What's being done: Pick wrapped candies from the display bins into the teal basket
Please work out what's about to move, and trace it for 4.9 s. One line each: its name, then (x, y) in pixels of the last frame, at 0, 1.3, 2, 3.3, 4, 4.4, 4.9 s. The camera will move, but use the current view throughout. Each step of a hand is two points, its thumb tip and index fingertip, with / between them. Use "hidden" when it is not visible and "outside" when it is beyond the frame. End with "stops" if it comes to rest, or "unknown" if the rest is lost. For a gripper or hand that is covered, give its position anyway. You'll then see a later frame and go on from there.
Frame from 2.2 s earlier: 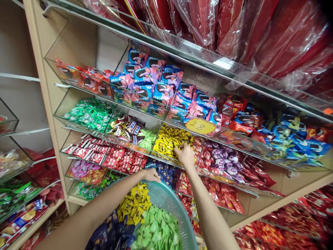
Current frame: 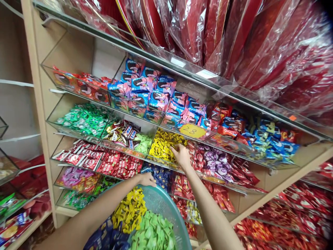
teal plastic basket: (140, 226) (136, 236) (140, 229) (138, 236) (139, 228) (139, 224) (139, 228)
yellow wrapped candies: (174, 147) (136, 223) hidden hidden hidden hidden hidden
yellow wrapped candies: hidden hidden (175, 154) (138, 219) hidden hidden hidden
right hand: (172, 147)/(174, 148) (132, 229)/(136, 222) (173, 155)/(173, 154) (138, 226)/(137, 221) (161, 170)/(160, 170) (170, 151)/(171, 149) (169, 153)/(171, 151)

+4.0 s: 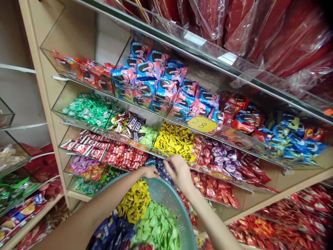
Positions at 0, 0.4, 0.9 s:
right hand: (166, 164)/(165, 163) (175, 145)/(176, 143) (175, 147)/(176, 144)

